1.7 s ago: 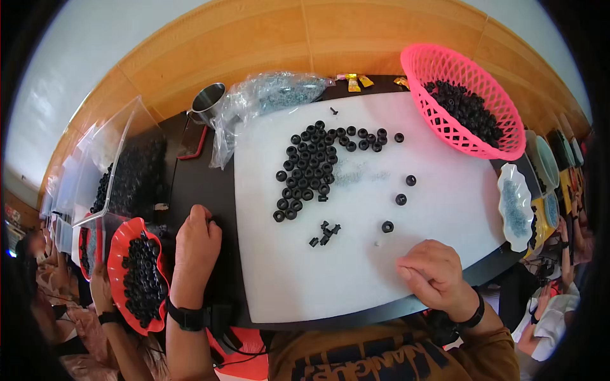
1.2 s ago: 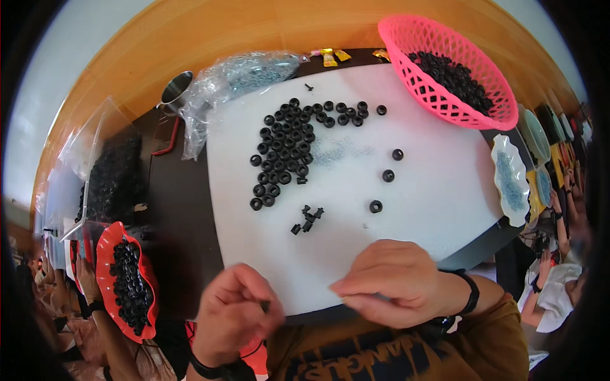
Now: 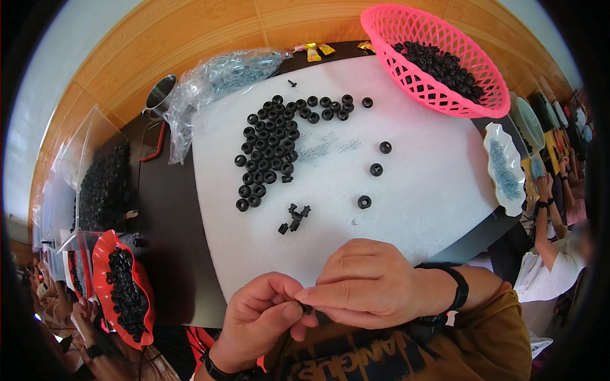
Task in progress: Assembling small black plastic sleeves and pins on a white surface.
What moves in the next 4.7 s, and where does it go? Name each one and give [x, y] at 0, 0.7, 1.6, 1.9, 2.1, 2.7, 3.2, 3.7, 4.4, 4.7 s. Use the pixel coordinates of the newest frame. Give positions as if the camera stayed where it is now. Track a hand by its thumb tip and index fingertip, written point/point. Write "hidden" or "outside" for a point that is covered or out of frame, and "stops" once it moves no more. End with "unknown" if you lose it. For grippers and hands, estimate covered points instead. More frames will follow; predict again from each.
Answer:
small black plastic pin: [306, 309] [308, 303] [249, 259] [263, 240] [266, 237] [203, 233] [196, 232] [190, 230] stops
round black plastic sleeve: [364, 202] [364, 202] [364, 202] [364, 202] [364, 202] [361, 203] [362, 210] [374, 204] [377, 205] [346, 247]
left hand: [289, 307]/[300, 294] [303, 308]/[297, 291] [245, 267]/[241, 257] [258, 247]/[256, 241] [259, 247]/[257, 239] [201, 243]/[197, 237] [188, 242]/[179, 234] [184, 273]/[180, 265] [213, 267]/[206, 256] [281, 285]/[279, 267]
right hand: [325, 308]/[305, 294] [321, 294]/[304, 280] [370, 230]/[369, 218] [367, 220]/[365, 207] [367, 221]/[364, 205] [369, 217]/[364, 195] [367, 220]/[368, 203] [375, 213]/[373, 198] [380, 210]/[372, 191] [359, 251]/[336, 233]

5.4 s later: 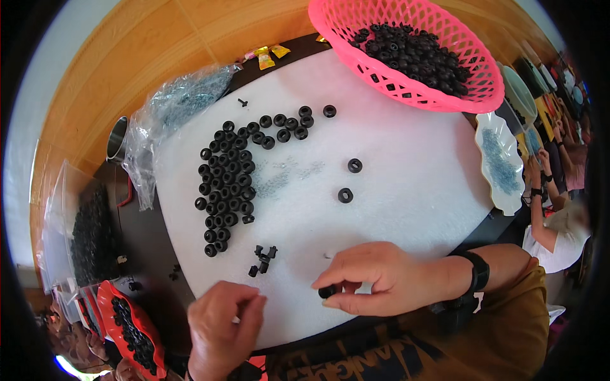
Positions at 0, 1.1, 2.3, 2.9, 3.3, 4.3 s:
round black plastic sleeve: [328, 291] [326, 303] [325, 309] stops
left hand: [260, 302]/[254, 299] [289, 244]/[301, 209] [281, 224]/[292, 206] [292, 230]/[305, 208] [261, 220]/[284, 191] [284, 232]/[294, 214]
right hand: [332, 304]/[317, 289] [332, 311]/[322, 298] [335, 315]/[334, 303] stops

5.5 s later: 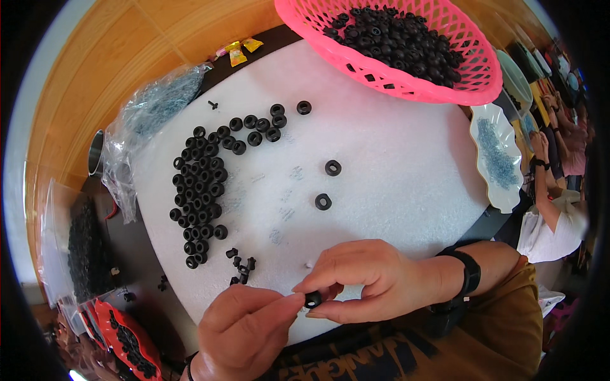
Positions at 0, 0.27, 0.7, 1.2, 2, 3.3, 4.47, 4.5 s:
round black plastic sleeve: [313, 299] [316, 303] [313, 309] [310, 336] [288, 300] [300, 294] stops
small black plastic pin: [234, 281] [234, 281] [234, 281] [234, 281] [229, 285] [286, 300] [289, 295] [289, 295]
left hand: [277, 306]/[291, 296] [287, 308]/[305, 297] [291, 313]/[298, 306] [294, 343]/[298, 343] [234, 292]/[226, 283] [281, 303]/[277, 293] [277, 300]/[275, 286] [277, 300]/[275, 286]
right hand: [319, 313]/[298, 292] [321, 317]/[310, 300] [321, 322]/[309, 307] [321, 350]/[295, 334] [301, 314]/[279, 296] [310, 310]/[290, 289] [308, 312]/[298, 293] [309, 312]/[298, 294]

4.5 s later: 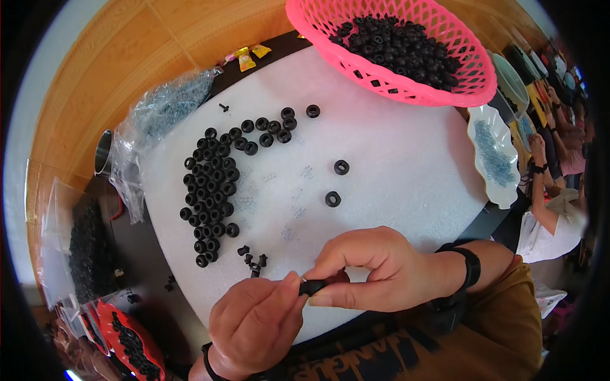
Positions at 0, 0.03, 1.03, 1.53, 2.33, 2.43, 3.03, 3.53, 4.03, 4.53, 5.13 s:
round black plastic sleeve: [315, 287] [314, 287] [311, 282] [307, 292] [309, 298] [309, 299] [310, 303] [317, 302] [318, 300] [321, 307] [317, 307]
small black plastic pin: [303, 288] [303, 288] hidden hidden hidden hidden hidden hidden hidden hidden [307, 307]
left hand: [289, 295]/[289, 279] [290, 295]/[289, 279] [312, 282]/[293, 270] [304, 294]/[296, 279] [333, 296]/[292, 286] [333, 298]/[290, 292] [326, 302]/[282, 304] [327, 305]/[289, 309] [332, 299]/[297, 307] [331, 304]/[294, 306] [334, 302]/[292, 302]
right hand: [321, 304]/[311, 286] [322, 304]/[312, 286] [323, 283]/[309, 277] [319, 287]/[308, 299] [322, 298]/[308, 296] [321, 297]/[308, 296] [319, 303]/[319, 312] [323, 310]/[319, 316] [323, 307]/[325, 313] [325, 318]/[334, 308] [329, 321]/[320, 305]

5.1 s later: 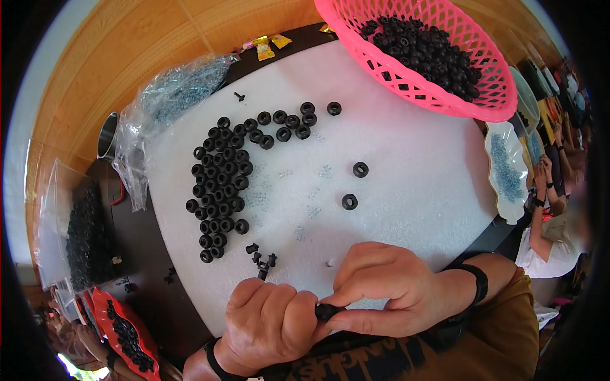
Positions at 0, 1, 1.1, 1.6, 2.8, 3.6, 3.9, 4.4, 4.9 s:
round black plastic sleeve: [326, 311] [322, 298] [319, 299] [321, 305] [324, 298] stops
small black plastic pin: [317, 311] hidden hidden hidden [314, 297] hidden hidden hidden hidden
left hand: [342, 307]/[300, 304] [331, 295]/[299, 297] [324, 298]/[299, 293] [343, 313]/[298, 304] [332, 299]/[302, 295] [325, 298]/[301, 302] [326, 291]/[301, 302] [322, 303]/[299, 298] [329, 305]/[301, 299]
right hand: [339, 326]/[331, 310] [333, 308]/[341, 297] [334, 308]/[338, 300] [333, 302]/[337, 305] [332, 309]/[331, 295] [333, 309]/[331, 302] [331, 301]/[331, 298] [330, 294]/[325, 299] [333, 293]/[328, 301]

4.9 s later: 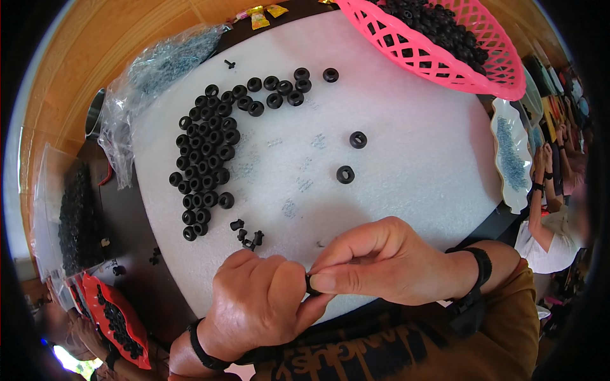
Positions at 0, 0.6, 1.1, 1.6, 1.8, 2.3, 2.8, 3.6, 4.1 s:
round black plastic sleeve: [313, 285] [320, 277] [318, 274] [316, 282] [313, 281] [314, 285] [316, 291] [471, 117] hidden
small black plastic pin: hidden hidden hidden [307, 277] [306, 276] [307, 279] [305, 284] [467, 102] hidden
left hand: [321, 290]/[291, 283] [322, 278]/[298, 278] [314, 273]/[295, 274] [329, 284]/[289, 279] [325, 280]/[289, 282] [327, 284]/[289, 286] [297, 278]/[290, 279] [217, 271]/[235, 272] [134, 253]/[163, 270]
right hand: [325, 278]/[320, 287] [327, 270]/[326, 282] [334, 268]/[321, 272] [338, 269]/[320, 267] [333, 270]/[317, 272] [335, 277]/[322, 276] [334, 275]/[317, 282] [491, 144]/[473, 96] [358, 199]/[358, 188]

